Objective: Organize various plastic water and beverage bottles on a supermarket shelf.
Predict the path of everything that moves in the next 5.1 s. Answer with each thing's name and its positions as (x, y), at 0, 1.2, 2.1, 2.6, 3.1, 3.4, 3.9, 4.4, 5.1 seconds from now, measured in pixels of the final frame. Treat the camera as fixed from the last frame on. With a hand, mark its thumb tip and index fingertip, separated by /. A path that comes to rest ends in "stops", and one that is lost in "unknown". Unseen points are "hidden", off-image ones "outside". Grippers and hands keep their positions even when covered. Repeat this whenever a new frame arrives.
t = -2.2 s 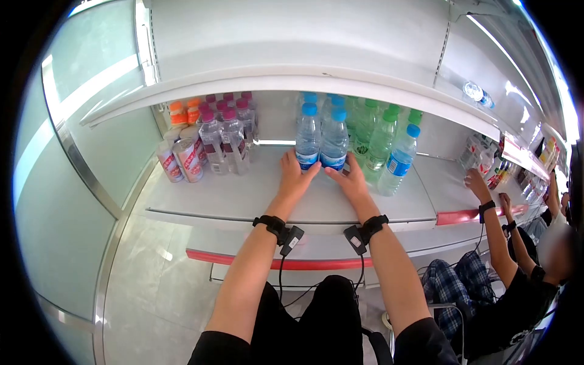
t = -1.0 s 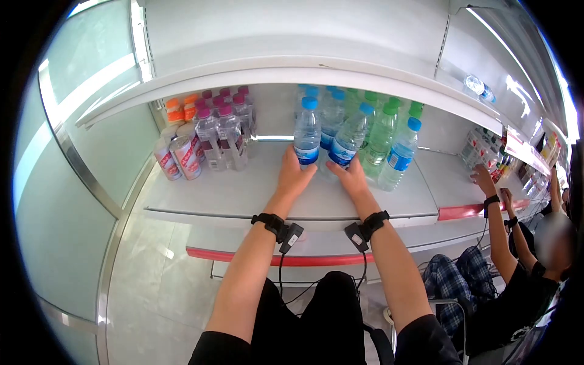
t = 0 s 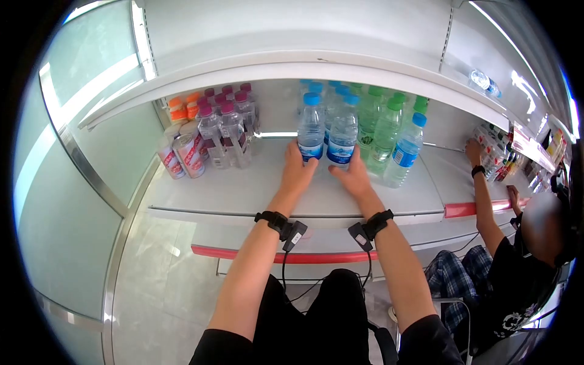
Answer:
blue-capped water bottle with dark blue label: (343, 134) (346, 137) (338, 131) (345, 134) (331, 133) (344, 135) (338, 141) (341, 138) (350, 137)

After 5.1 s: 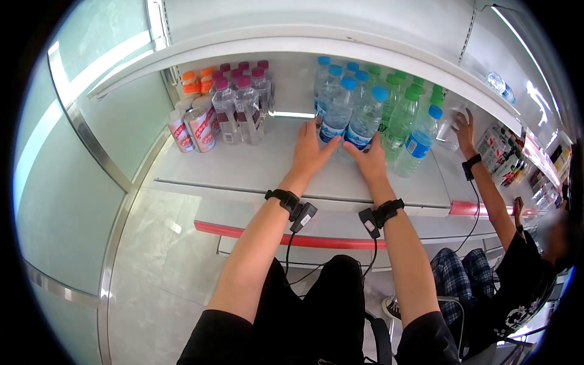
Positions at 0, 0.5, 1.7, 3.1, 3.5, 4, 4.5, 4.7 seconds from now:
blue-capped water bottle with dark blue label: (365, 122) (373, 122) (357, 119) (354, 118) (365, 123) (354, 117) stops

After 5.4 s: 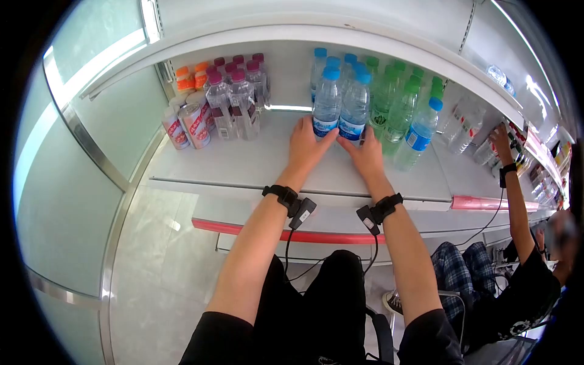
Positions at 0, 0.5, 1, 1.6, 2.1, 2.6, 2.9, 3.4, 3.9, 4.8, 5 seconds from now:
blue-capped water bottle with dark blue label: (355, 110) (364, 115) (352, 107) (351, 108) (354, 110) (357, 111) (359, 113) (364, 115) (378, 118) (352, 109) (351, 109)
left hand: (336, 129)/(316, 117) (336, 128)/(315, 115) (336, 128)/(316, 117) (334, 126)/(313, 113) (332, 130)/(314, 112) (336, 130)/(316, 111) (337, 130)/(316, 112) (337, 128)/(312, 109) (337, 126)/(309, 105) (334, 125)/(314, 110) (335, 124)/(313, 108)
right hand: (339, 137)/(361, 128) (339, 134)/(360, 120) (342, 135)/(362, 127) (341, 133)/(360, 122) (342, 135)/(363, 118) (341, 136)/(363, 118) (342, 137)/(362, 119) (340, 136)/(368, 118) (350, 130)/(386, 115) (342, 135)/(364, 118) (343, 135)/(367, 117)

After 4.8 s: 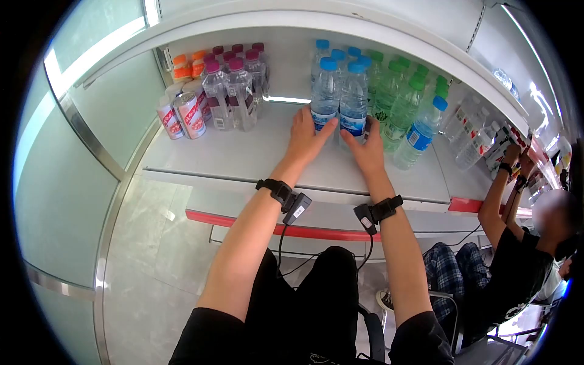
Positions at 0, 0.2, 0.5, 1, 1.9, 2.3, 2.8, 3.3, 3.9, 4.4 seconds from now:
blue-capped water bottle with dark blue label: (353, 103) (352, 103) (353, 103) (357, 105) (370, 115) (364, 108) (356, 105) (361, 109) (357, 104) (353, 114)
left hand: (334, 119)/(314, 103) (335, 118)/(312, 101) (332, 117)/(312, 100) (329, 116)/(316, 99) (332, 116)/(313, 99) (325, 122)/(315, 100) (327, 122)/(315, 102) (331, 120)/(314, 101) (332, 118)/(312, 97) (333, 118)/(304, 92)
right hand: (342, 130)/(365, 113) (343, 129)/(368, 112) (343, 131)/(364, 120) (342, 130)/(359, 122) (345, 130)/(371, 113) (346, 129)/(367, 117) (340, 131)/(364, 118) (342, 127)/(365, 116) (337, 129)/(363, 116) (338, 131)/(383, 107)

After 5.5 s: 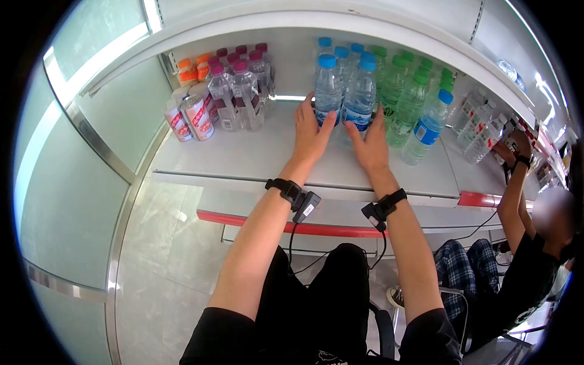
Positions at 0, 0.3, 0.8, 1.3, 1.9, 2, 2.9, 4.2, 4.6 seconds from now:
clear bottle with magenta cap: (224, 99) (224, 99) (224, 99) (237, 93) (279, 91) (280, 94) (285, 132) (331, 114) (330, 114)
clear bottle with magenta cap: (248, 96) (248, 96) (248, 96) (256, 100) (285, 117) (287, 124) (335, 131) (361, 120) (362, 120)
left hand: (336, 111)/(311, 92) (330, 109)/(305, 90) (260, 93)/(208, 87) (261, 101)/(217, 90) (289, 126)/(266, 89) (292, 135)/(268, 95) (312, 151)/(289, 131) (348, 122)/(320, 79) (346, 119)/(315, 79)
right hand: (345, 121)/(382, 104) (352, 120)/(386, 106) (368, 121)/(391, 107) (372, 123)/(386, 114) (372, 123)/(382, 116) (370, 123)/(381, 116) (317, 165)/(338, 138) (349, 132)/(362, 102) (349, 131)/(357, 103)

